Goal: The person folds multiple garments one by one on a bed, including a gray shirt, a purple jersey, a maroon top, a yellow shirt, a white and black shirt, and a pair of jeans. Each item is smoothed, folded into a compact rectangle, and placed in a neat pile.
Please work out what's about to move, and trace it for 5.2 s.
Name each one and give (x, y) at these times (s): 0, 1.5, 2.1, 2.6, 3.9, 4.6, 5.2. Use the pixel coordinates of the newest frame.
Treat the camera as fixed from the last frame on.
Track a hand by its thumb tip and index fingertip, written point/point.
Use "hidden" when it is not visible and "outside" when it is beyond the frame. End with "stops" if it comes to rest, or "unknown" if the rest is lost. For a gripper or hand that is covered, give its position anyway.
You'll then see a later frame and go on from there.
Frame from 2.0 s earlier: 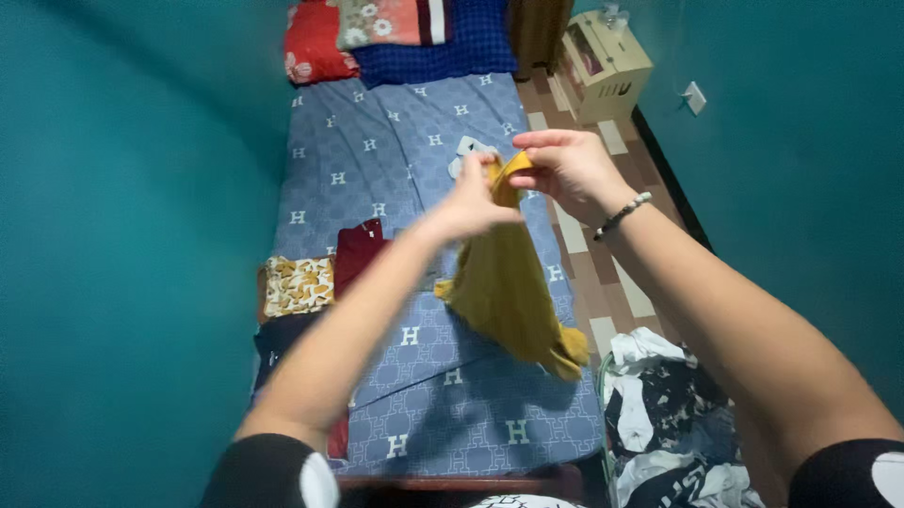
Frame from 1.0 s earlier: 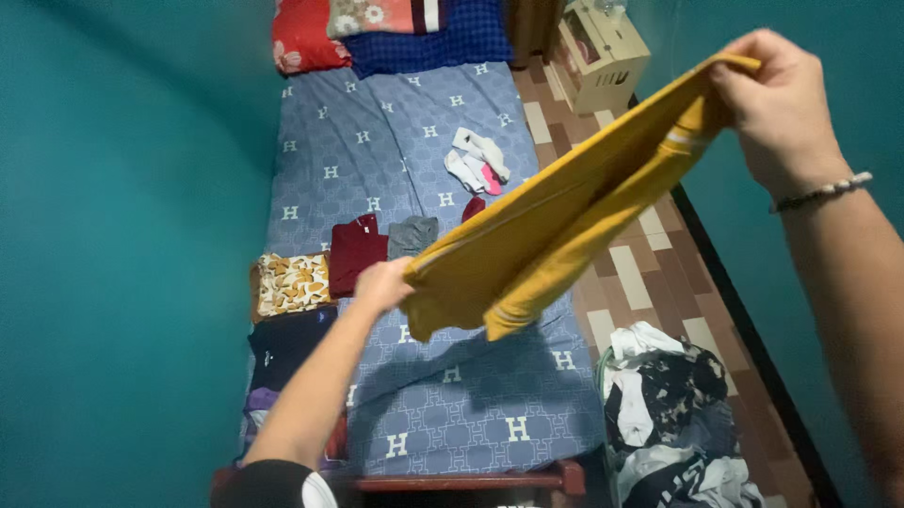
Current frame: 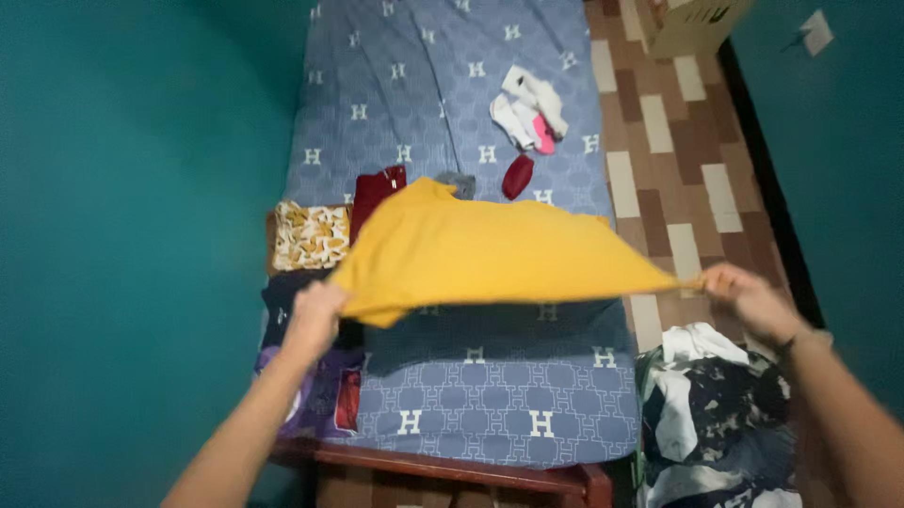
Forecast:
yellow T-shirt: (494, 254) (506, 267) (498, 191) (500, 286) (504, 282) (505, 278) (507, 289)
left hand: (336, 307)/(348, 301) (372, 304)/(372, 306) (319, 190)/(320, 185) (350, 357)/(354, 354) (416, 287)/(408, 283) (387, 307)/(390, 305) (407, 235)/(399, 231)
right hand: (708, 284)/(695, 293) (642, 289)/(640, 295) (672, 191)/(688, 164) (641, 328)/(631, 317) (442, 297)/(448, 294) (474, 294)/(468, 291) (576, 239)/(582, 221)

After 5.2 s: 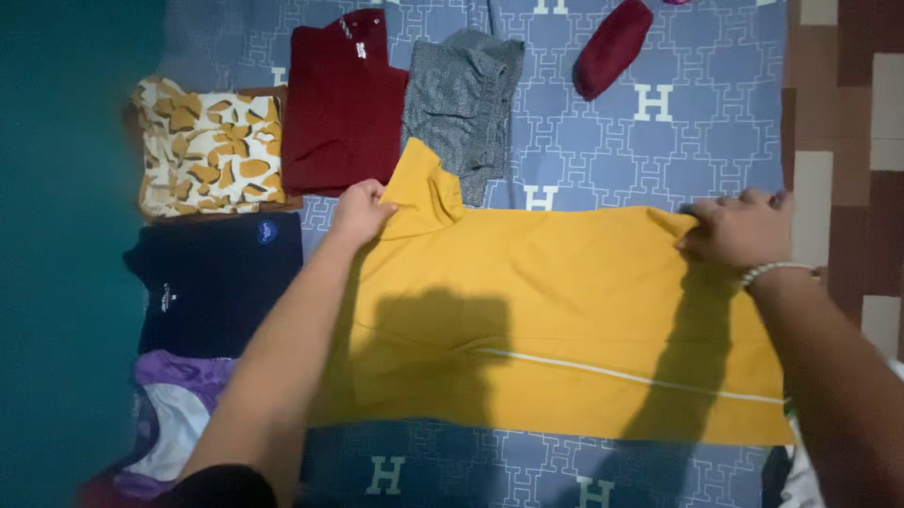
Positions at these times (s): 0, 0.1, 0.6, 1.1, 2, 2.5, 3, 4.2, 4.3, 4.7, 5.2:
yellow T-shirt: (551, 317) (553, 317) (551, 360) (548, 370) (548, 359) (563, 348) (561, 356) (532, 350) (529, 350) (522, 342) (476, 327)
left hand: (397, 207)/(383, 198) (385, 205)/(378, 194) (348, 335)/(348, 322) (340, 378)/(344, 375) (338, 278)/(327, 284) (379, 290)/(340, 259) (401, 315)/(386, 280) (589, 349)/(578, 318) (585, 350)/(565, 311) (578, 369)/(574, 324) (571, 349)/(563, 332)
right hand: (679, 245)/(693, 212) (708, 251)/(718, 219) (793, 364)/(780, 359) (781, 412)/(769, 406) (747, 336)/(774, 339) (739, 342)/(771, 346) (736, 376)/(749, 369) (660, 385)/(681, 352) (659, 383)/(683, 350) (632, 364)/(652, 345) (561, 351)/(572, 338)

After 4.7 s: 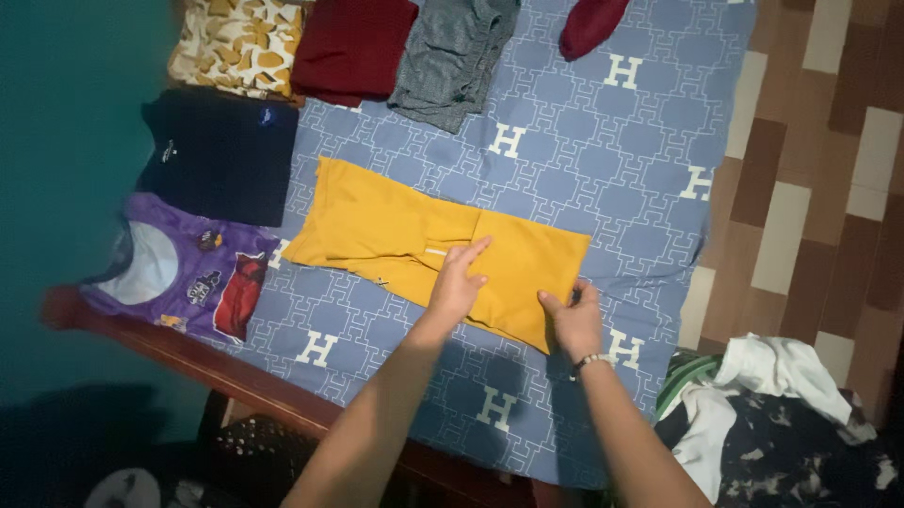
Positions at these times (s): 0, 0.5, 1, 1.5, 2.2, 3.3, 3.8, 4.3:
yellow T-shirt: (445, 251) (408, 228) (390, 223) (393, 210) (377, 190) (360, 137) outside outside
left hand: (487, 281)/(489, 236) (480, 255)/(482, 246) (343, 209)/(354, 194) (323, 196)/(317, 177) (306, 139)/(356, 143) (341, 103)/(355, 91) outside (196, 22)/(171, 9)
right hand: (543, 294)/(567, 285) (476, 263)/(490, 256) (421, 246)/(439, 226) (407, 214)/(419, 209) (359, 245)/(352, 231) (387, 167)/(423, 172) outside (310, 18)/outside

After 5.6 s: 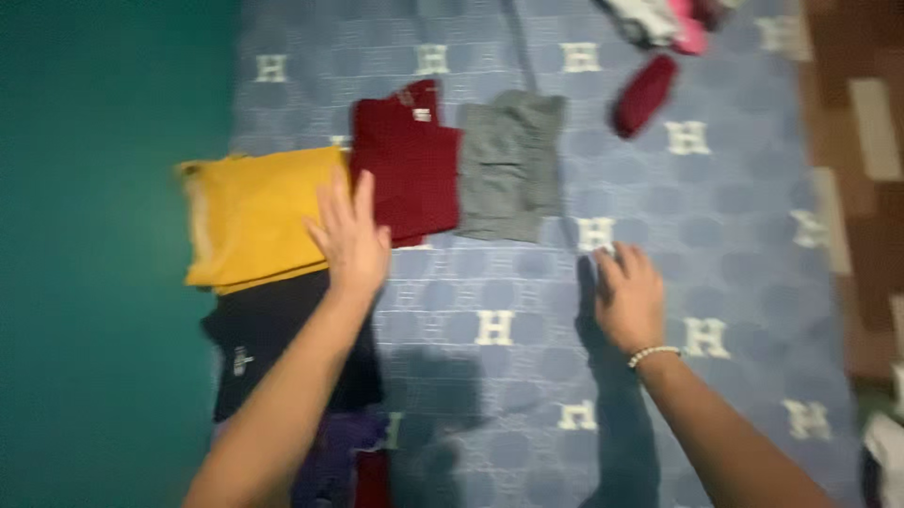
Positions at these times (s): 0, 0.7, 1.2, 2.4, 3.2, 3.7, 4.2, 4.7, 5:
white sock: hidden (884, 507) outside (759, 419) (674, 34) stops
left hand: (386, 235)/(363, 176) (752, 439)/(770, 401) outside/(890, 476) (825, 463)/(815, 392) (762, 359)/(741, 307) (842, 490)/(836, 455) outside outside outside
right hand: (603, 291)/(601, 252) outside outside (847, 467)/(823, 429) (799, 371)/(817, 344) outside outside outside outside

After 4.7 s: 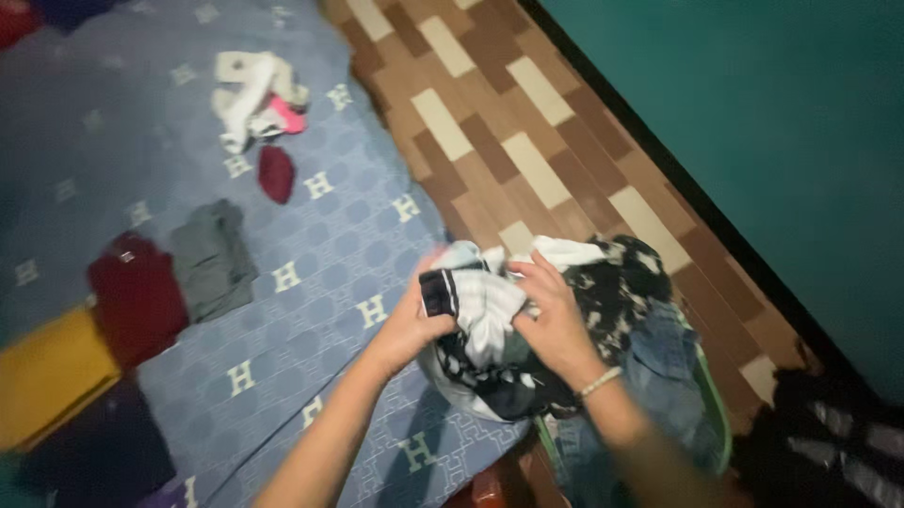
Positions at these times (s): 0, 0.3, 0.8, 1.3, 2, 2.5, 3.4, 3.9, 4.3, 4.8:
white and black lettered shorts: (487, 336) (405, 395) outside hidden outside outside outside (130, 381) (297, 359) (270, 341)
left hand: (449, 322)/(445, 259) (406, 323)/(405, 279) (97, 455)/(106, 429) outside (61, 331)/(82, 306) (195, 336)/(80, 185) (222, 423)/(201, 368) (214, 325)/(223, 291) (359, 450)/(372, 430) (343, 425)/(346, 420)
right hand: (514, 311)/(506, 289) (434, 309)/(425, 291) (494, 358)/(502, 305) (456, 398)/(475, 325) (400, 437)/(383, 367) (290, 503)/(218, 476) (283, 456)/(217, 350) (328, 293)/(317, 272) (432, 411)/(407, 407) (394, 385)/(387, 368)

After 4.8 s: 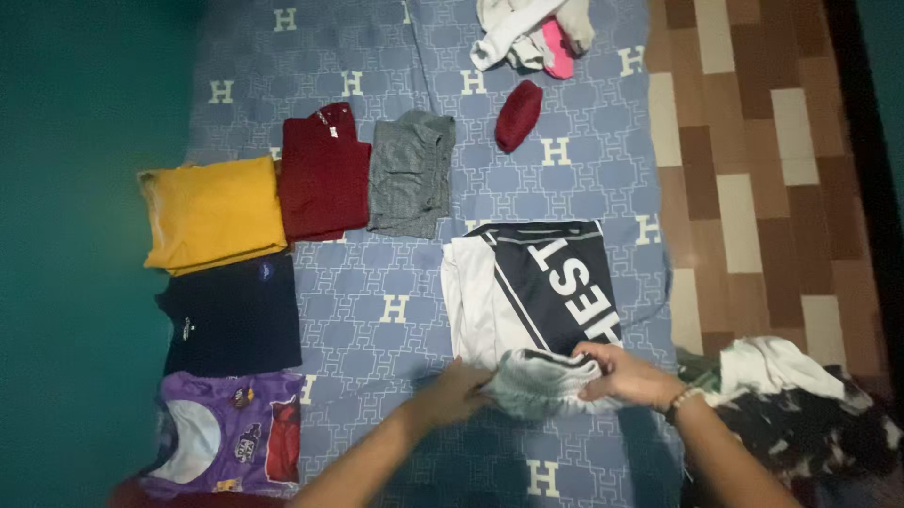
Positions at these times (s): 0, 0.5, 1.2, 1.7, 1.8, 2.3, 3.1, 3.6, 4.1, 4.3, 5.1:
white and black lettered shorts: (530, 310) (531, 289) (535, 299) (540, 302) (543, 308) (551, 214) (481, 296) (483, 293) (488, 304) (487, 303) (495, 309)
left hand: (495, 394)/(496, 388) (502, 317)/(504, 304) (450, 269)/(458, 244) (454, 283)/(458, 241) (458, 279)/(464, 262) (391, 153)/(388, 149) (388, 337)/(375, 346) (405, 323)/(411, 322) (408, 353)/(398, 354) (403, 358)/(399, 370) (379, 332)/(374, 334)
right hand: (578, 392)/(568, 368) (582, 333)/(603, 296) (604, 377)/(581, 365) (600, 403)/(591, 367) (623, 402)/(603, 379) (704, 252)/(709, 205) (588, 352)/(605, 324) (599, 315)/(612, 322) (619, 317)/(641, 305) (545, 339)/(546, 328) (460, 375)/(451, 345)

